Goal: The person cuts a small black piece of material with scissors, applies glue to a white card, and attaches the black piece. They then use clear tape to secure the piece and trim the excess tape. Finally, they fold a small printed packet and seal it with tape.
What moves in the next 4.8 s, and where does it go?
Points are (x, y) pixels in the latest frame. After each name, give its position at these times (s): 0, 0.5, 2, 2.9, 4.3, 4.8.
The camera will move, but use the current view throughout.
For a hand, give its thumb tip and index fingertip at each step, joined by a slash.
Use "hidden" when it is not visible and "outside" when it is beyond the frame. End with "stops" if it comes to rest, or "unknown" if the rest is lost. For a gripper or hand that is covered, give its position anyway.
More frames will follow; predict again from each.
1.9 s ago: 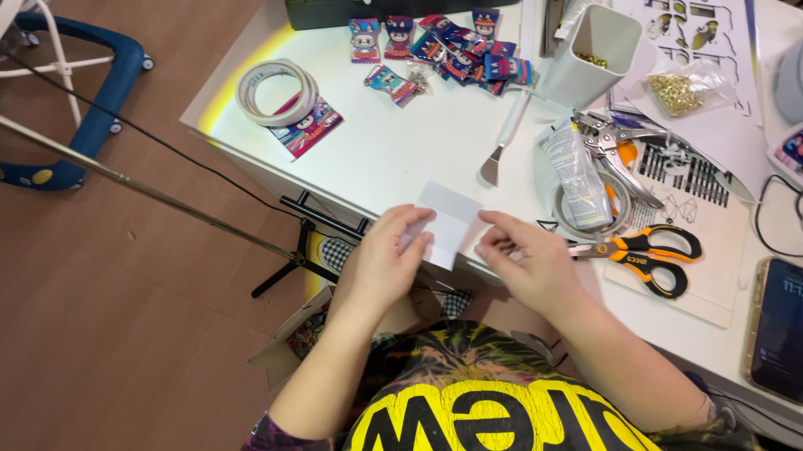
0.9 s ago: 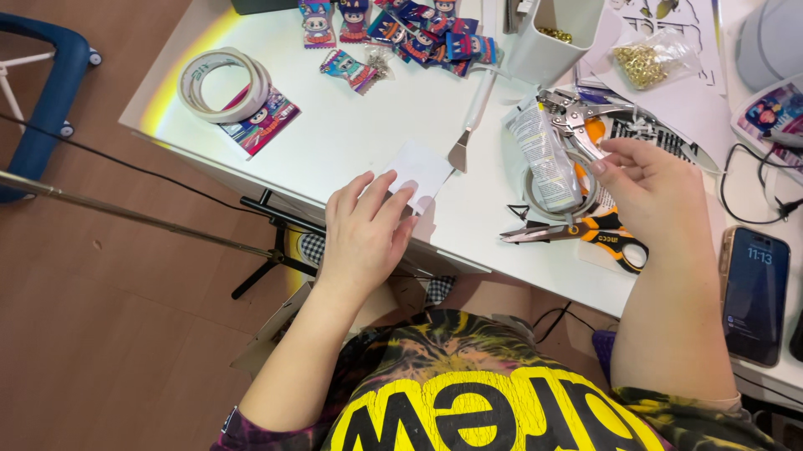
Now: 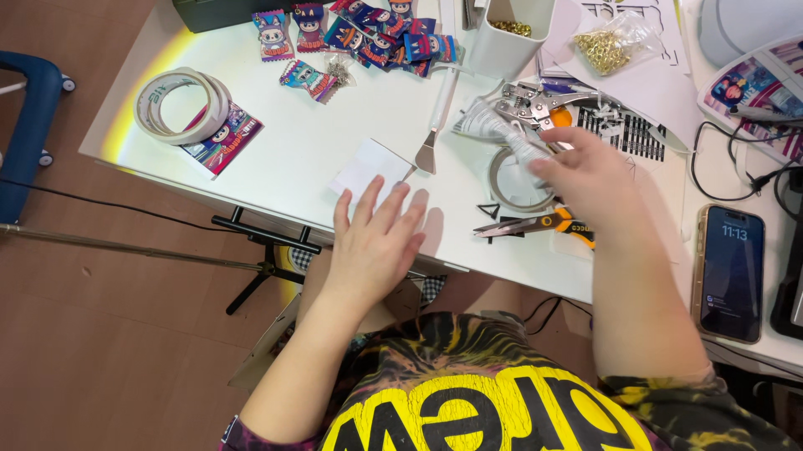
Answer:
E7000 glue tube: (504, 135) (632, 103) (505, 146) (498, 149) stops
larger black piece of material: (506, 228) (506, 228) hidden (456, 225) (441, 247) (432, 249)
left hand: (422, 231)/(423, 203) (500, 246)/(504, 236) (475, 237)/(486, 224) (451, 234)/(472, 226) (431, 259)/(435, 263) (420, 252)/(426, 265)
right hand: (535, 165)/(541, 139) (646, 150)/(621, 137) (575, 192)/(573, 199) (467, 229)/(476, 231) (452, 252)/(449, 227) (436, 264)/(433, 246)

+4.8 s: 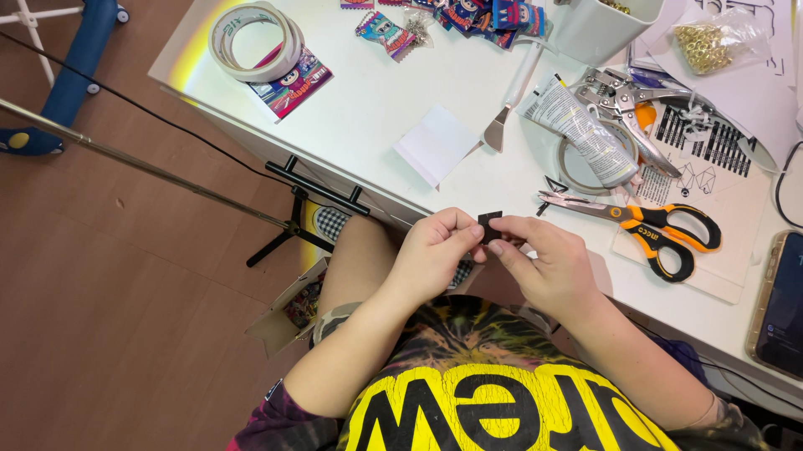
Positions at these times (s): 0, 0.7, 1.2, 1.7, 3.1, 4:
orange and black scissors: (640, 224) (640, 224) (640, 224) (640, 224) (640, 224) (631, 242)
larger black piece of material: (489, 227) (486, 228) (483, 247) (496, 225) (491, 238) (443, 200)
left hand: (482, 227)/(484, 242) (473, 227)/(474, 225) (477, 222)/(480, 217) (491, 235)/(484, 221) (483, 241)/(490, 217) (427, 201)/(443, 169)
right hand: (495, 243)/(495, 224) (527, 210)/(522, 198) (497, 253)/(496, 248) (567, 203)/(569, 195) (525, 250)/(526, 223) (661, 287)/(660, 238)

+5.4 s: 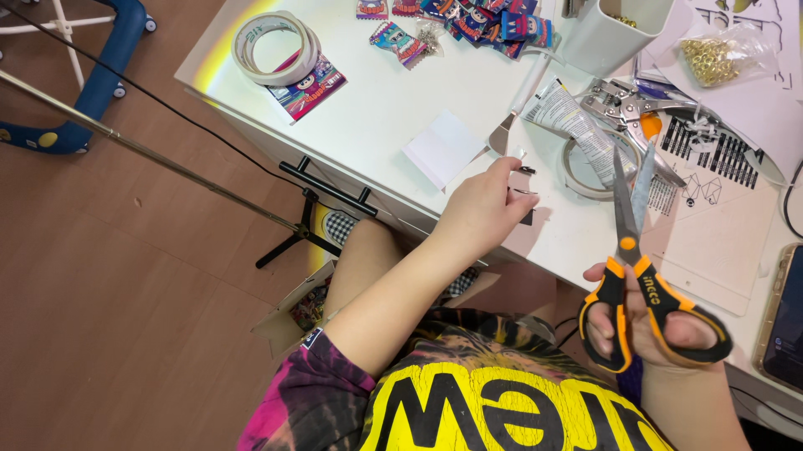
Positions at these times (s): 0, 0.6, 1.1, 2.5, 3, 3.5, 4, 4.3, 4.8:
E7000 glue tube: (578, 132) (578, 132) (578, 132) (578, 132) (578, 132) (578, 132) (578, 132) (578, 132) (569, 117)
orange and black scissors: (634, 266) (535, 288) (527, 283) (520, 266) (547, 260) (581, 227) (583, 223) (586, 222) (592, 223)
larger black piece of material: hidden (481, 181) (484, 196) (478, 193) (466, 191) (399, 169) (381, 128) (372, 124) (366, 126)
left hand: (533, 198)/(520, 168) (438, 133)/(500, 149) (429, 148)/(493, 160) (439, 154)/(489, 163) (483, 195)/(483, 178) (403, 172)/(401, 169) (368, 134)/(368, 141) (356, 127)/(356, 137) (399, 149)/(400, 143)
right hand: (675, 331)/(590, 273) (530, 330)/(519, 294) (523, 326)/(507, 289) (512, 319)/(508, 272) (550, 305)/(545, 259) (618, 266)/(599, 218) (614, 253)/(603, 217) (615, 251)/(607, 219) (577, 153)/(606, 123)

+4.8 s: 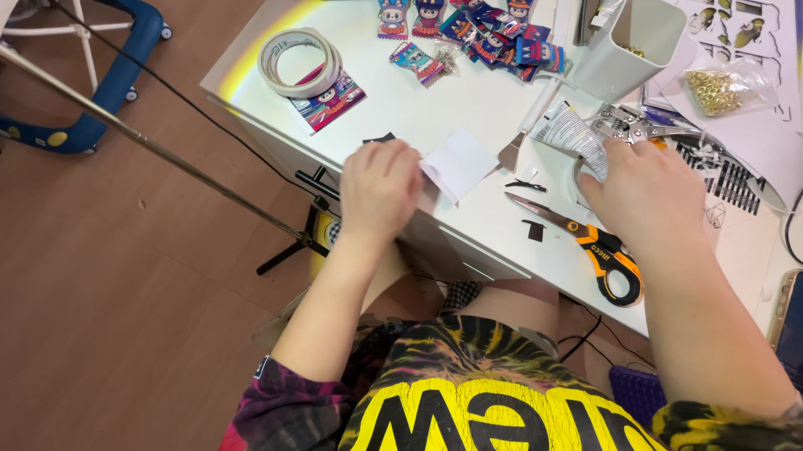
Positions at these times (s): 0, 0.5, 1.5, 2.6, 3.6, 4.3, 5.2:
E7000 glue tube: (576, 140) (612, 120) (537, 183) (532, 188) (531, 183) (537, 175) (538, 171)
left hand: (412, 165)/(413, 159) (457, 179)/(458, 177) (437, 197)/(451, 181) stops
right hand: (582, 174)/(610, 147) (633, 151)/(659, 162) (507, 188)/(523, 174) (503, 196)/(518, 183) (496, 185)/(511, 173) (507, 179)/(528, 166) (511, 175)/(532, 164)

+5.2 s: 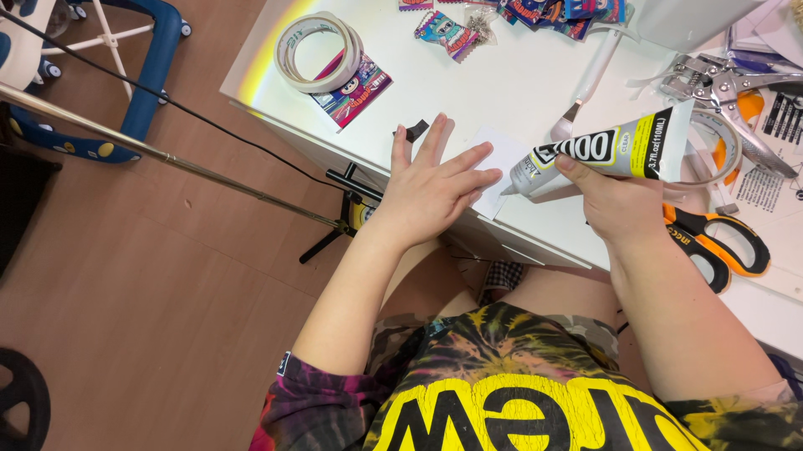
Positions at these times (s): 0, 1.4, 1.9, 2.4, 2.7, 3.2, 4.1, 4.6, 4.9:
E7000 glue tube: (600, 150) (621, 140) (631, 132) (643, 129) (648, 128) (646, 131) (624, 144) (609, 155) (599, 164)
right hand: (565, 156)/(590, 140) (583, 143)/(625, 115) (592, 136)/(628, 116) (602, 128)/(634, 109) (604, 128)/(640, 106) (604, 130)/(652, 106) (590, 145)/(633, 119) (574, 156)/(611, 136) (566, 169)/(590, 152)

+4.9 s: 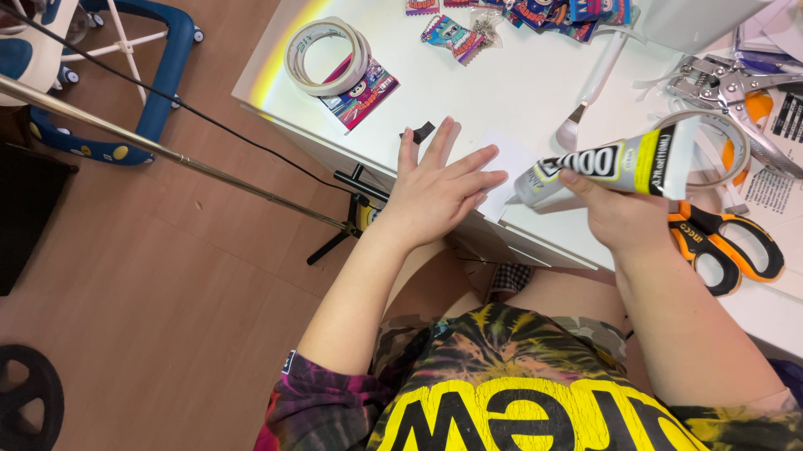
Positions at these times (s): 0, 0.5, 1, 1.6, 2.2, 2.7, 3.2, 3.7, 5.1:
E7000 glue tube: (605, 165) (624, 153) (660, 141) (697, 133) outside (802, 188) (766, 161) (763, 199) (763, 199)
larger black piece of material: (420, 133) (420, 133) (420, 133) (420, 133) (420, 133) (420, 133) (420, 133) (420, 133) (451, 143)
thin white tape roll: (706, 150) (706, 150) (706, 150) (706, 150) (706, 150) (706, 150) (706, 150) (664, 143) (630, 220)
left hand: (485, 194)/(501, 176) (484, 193)/(502, 175) (487, 193)/(502, 173) (527, 164)/(531, 101) (92, 350)/(63, 375) (265, 287)/(224, 279) (320, 269)/(309, 295) (297, 254)/(310, 245) (442, 165)/(437, 155)
right hand: (571, 171)/(595, 154) (589, 154)/(632, 126) (614, 132)/(652, 110) (656, 112)/(662, 98) outside (798, 179)/(790, 146) (738, 156)/(771, 123) (616, 161)/(640, 162) (624, 249)/(619, 233)

